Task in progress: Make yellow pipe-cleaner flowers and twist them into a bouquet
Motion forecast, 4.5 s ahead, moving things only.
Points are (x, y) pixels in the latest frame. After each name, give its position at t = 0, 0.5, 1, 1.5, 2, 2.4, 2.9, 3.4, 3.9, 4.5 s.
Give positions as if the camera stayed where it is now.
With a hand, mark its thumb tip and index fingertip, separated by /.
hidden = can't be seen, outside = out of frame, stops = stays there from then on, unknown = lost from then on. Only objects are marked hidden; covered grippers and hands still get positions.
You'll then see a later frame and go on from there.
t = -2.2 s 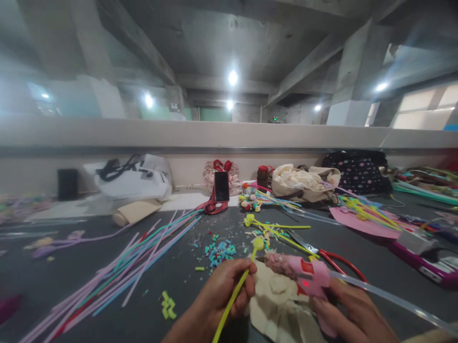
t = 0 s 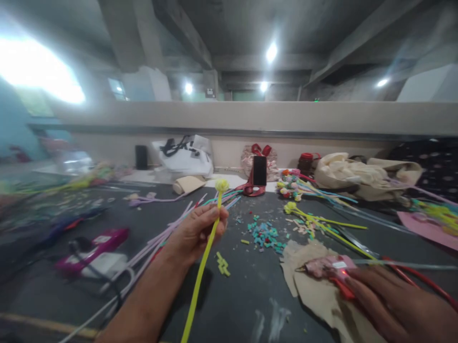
yellow pipe-cleaner flower with long stem: (205, 258) (170, 265) (184, 269) (189, 268) (199, 263) (208, 257) (236, 259) (236, 257) (230, 255) (237, 258)
short yellow pipe-cleaner piece: hidden hidden hidden hidden (233, 243) (234, 242) (251, 242) (247, 237) (240, 229) hidden
left hand: (222, 212)/(224, 219) (199, 206)/(206, 211) (210, 211)/(218, 217) (211, 212)/(221, 218) (222, 217)/(229, 225) (225, 219)/(231, 226) (247, 232)/(247, 249) (247, 231)/(242, 248) (240, 227)/(234, 242) (248, 235)/(241, 249)
right hand: (350, 295)/(336, 277) (259, 269)/(254, 274) (225, 254)/(222, 262) (231, 251)/(229, 258) (236, 250)/(237, 252) (241, 241)/(240, 238) (251, 237)/(257, 247) (244, 243)/(245, 239) (253, 259)/(247, 260) (246, 241)/(249, 246)

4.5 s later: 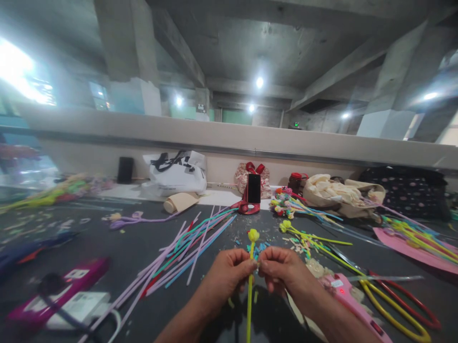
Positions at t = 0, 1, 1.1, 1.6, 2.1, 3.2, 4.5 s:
yellow pipe-cleaner flower with long stem: (250, 284) (287, 286) (289, 289) (289, 295) (293, 299) (297, 295) (299, 295)
short yellow pipe-cleaner piece: (258, 265) (326, 247) (326, 258) hidden hidden (306, 282) (309, 286)
left hand: (261, 258)/(253, 274) (299, 261)/(300, 273) (300, 269)/(303, 280) (304, 278)/(307, 295) (305, 285)/(311, 305) (305, 281)/(299, 299) (306, 283)/(303, 304)
right hand: (259, 264)/(261, 270) (333, 252)/(326, 250) (332, 260)/(324, 255) (332, 270)/(334, 276) (328, 271)/(330, 281) (316, 288)/(312, 297) (317, 293)/(318, 302)

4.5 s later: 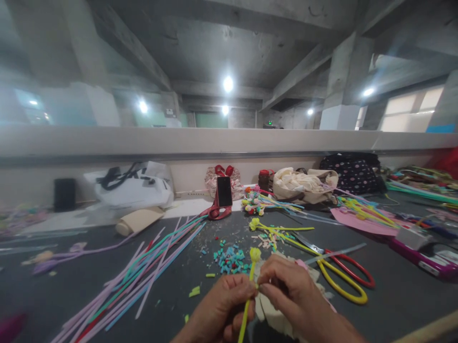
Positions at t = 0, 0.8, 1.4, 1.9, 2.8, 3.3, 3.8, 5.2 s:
yellow pipe-cleaner flower with long stem: (248, 297) (255, 312) (255, 316) (255, 315) (256, 299) (258, 295) (260, 292) (252, 291)
short yellow pipe-cleaner piece: (257, 285) (265, 284) (272, 284) (272, 283) hidden hidden hidden hidden
left hand: (255, 282)/(253, 306) (260, 300)/(266, 325) (261, 306)/(268, 327) (262, 307)/(267, 329) (261, 292)/(264, 319) unknown
right hand: (264, 291)/(263, 300) (278, 270)/(278, 280) (273, 276)/(279, 289) (275, 275)/(277, 285) (282, 258)/(274, 253) (270, 296)/(259, 257) (268, 296)/(258, 256) (251, 275)/(257, 287)

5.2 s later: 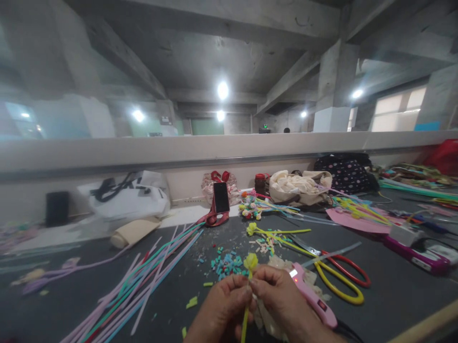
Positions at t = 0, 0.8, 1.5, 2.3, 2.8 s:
yellow pipe-cleaner flower with long stem: (248, 298) (165, 326) (238, 303) (308, 333) (305, 330)
pink hot glue gun: (298, 280) (298, 280) (298, 280) (300, 269) (313, 231)
left hand: (254, 287)/(251, 289) (187, 262)/(182, 271) (251, 263)/(246, 273) outside (302, 340)/outside
right hand: (248, 282)/(254, 293) (258, 279)/(263, 303) (299, 248)/(309, 265) (312, 280)/(316, 288) (313, 253)/(313, 252)

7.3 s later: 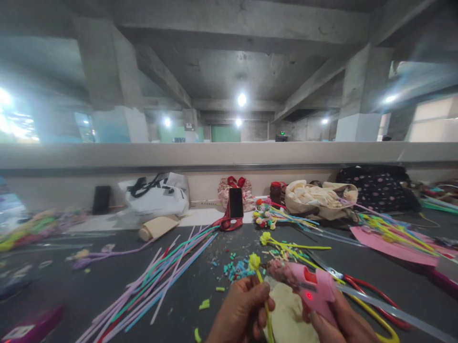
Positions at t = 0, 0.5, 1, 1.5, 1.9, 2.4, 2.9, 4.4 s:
yellow pipe-cleaner flower with long stem: (265, 297) (265, 298) (260, 300) (223, 301) (197, 313) (185, 331) (201, 330) (242, 314)
pink hot glue gun: hidden hidden hidden (309, 308) (309, 308) (298, 308) (309, 317) (309, 317)
short yellow pipe-cleaner piece: hidden hidden hidden (227, 324) (227, 324) (227, 324) hidden (253, 294)
left hand: (270, 283)/(268, 299) (270, 284)/(269, 303) (262, 275)/(260, 293) (230, 256)/(226, 268) (200, 252)/(198, 258) (203, 256)/(203, 261) (219, 268)/(218, 279) (249, 290)/(245, 305)

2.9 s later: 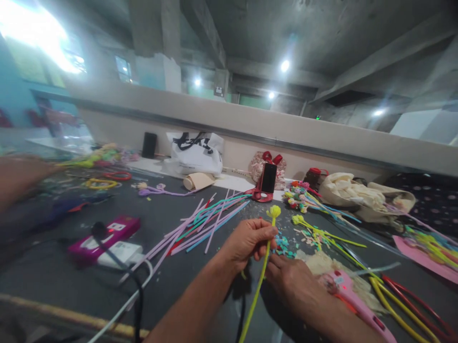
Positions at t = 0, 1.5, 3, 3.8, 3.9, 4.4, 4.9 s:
yellow pipe-cleaner flower with long stem: (263, 272) (294, 273) (302, 274) (302, 274) (303, 277) (301, 288) (303, 290)
short yellow pipe-cleaner piece: hidden (293, 260) (300, 271) (300, 275) (301, 278) hidden hidden
left hand: (279, 230)/(275, 239) (301, 257)/(296, 267) (313, 265)/(304, 279) (313, 267)/(304, 288) (312, 267)/(304, 293) (314, 277)/(312, 293) (313, 283)/(312, 299)

